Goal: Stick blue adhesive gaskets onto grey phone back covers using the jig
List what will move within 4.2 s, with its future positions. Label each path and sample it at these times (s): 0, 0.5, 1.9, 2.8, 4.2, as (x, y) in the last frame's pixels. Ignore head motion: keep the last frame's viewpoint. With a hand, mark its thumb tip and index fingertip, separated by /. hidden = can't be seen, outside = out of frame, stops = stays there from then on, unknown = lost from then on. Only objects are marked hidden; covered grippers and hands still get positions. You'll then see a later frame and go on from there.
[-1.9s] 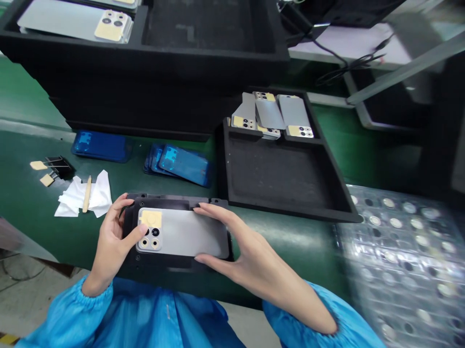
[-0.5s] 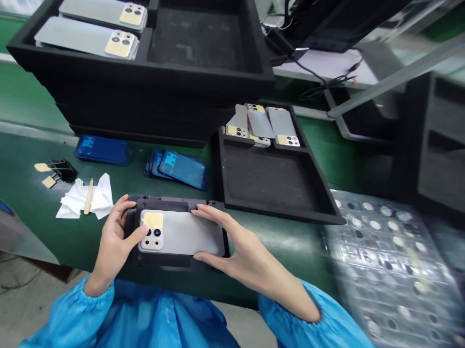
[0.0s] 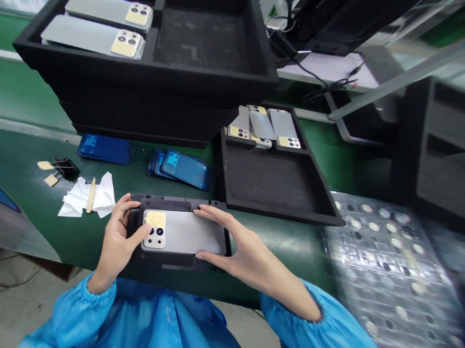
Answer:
right hand: (203, 246)/(197, 208) (195, 247)/(183, 216) (202, 233)/(214, 214) (209, 236)/(213, 216) (169, 301)/(167, 245)

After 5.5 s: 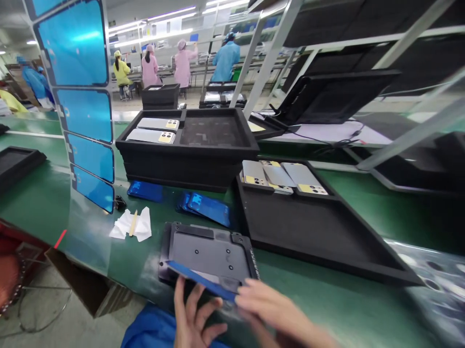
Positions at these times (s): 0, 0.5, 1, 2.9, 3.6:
grey phone back cover with blue-lined underside: (203, 281) (213, 324) outside (214, 260) (207, 204)
right hand: (242, 312)/(249, 318) (216, 320)/(219, 310) (240, 314)/(274, 306) (218, 284)/(244, 234) (209, 221)/(208, 196)

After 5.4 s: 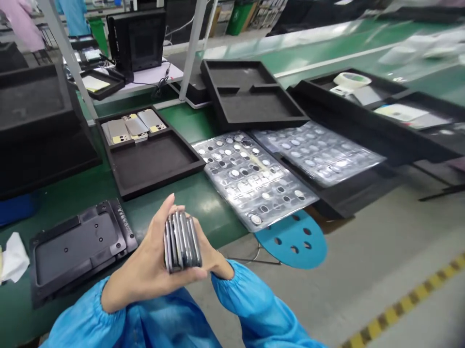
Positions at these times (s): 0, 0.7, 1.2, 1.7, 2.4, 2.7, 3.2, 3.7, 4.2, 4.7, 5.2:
stack of blue-lined phone back covers: (182, 244) (182, 250) (139, 326) outside outside stops
left hand: (203, 280)/(170, 196) (201, 279)/(184, 215) (153, 335)/(132, 270) (108, 338)/(105, 294) (111, 336)/(105, 291) (108, 334)/(107, 291) (113, 335)/(107, 291) (106, 331)/(104, 293) (109, 333)/(105, 293) stops
right hand: (180, 282)/(173, 215) (170, 271)/(164, 228) outside/(158, 286) outside/(133, 311) outside/(117, 317) outside/(117, 315) outside/(116, 319) outside/(113, 327) outside/(116, 318) outside/(115, 319) outside/(118, 315)

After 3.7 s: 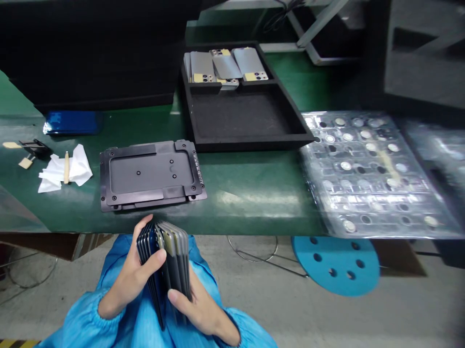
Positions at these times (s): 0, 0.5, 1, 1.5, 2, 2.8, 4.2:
left hand: (164, 246)/(151, 218) (169, 248)/(151, 218) (169, 249)/(152, 218) (170, 247)/(153, 217) (167, 250)/(153, 219) (168, 255)/(152, 219) (170, 257)/(153, 222)
right hand: (171, 296)/(157, 246) (159, 299)/(158, 241) (158, 296)/(159, 241) (157, 296)/(160, 239) (160, 294)/(159, 241) (153, 294)/(162, 239) (179, 279)/(163, 241)

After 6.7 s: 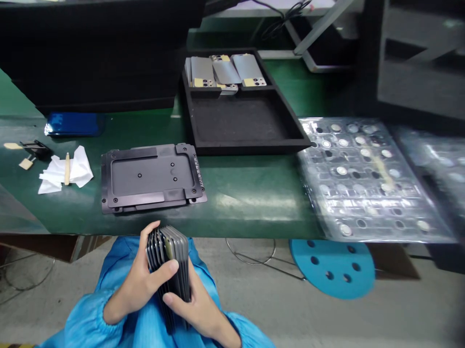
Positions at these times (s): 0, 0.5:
left hand: (175, 259)/(158, 223) (165, 248)/(158, 223)

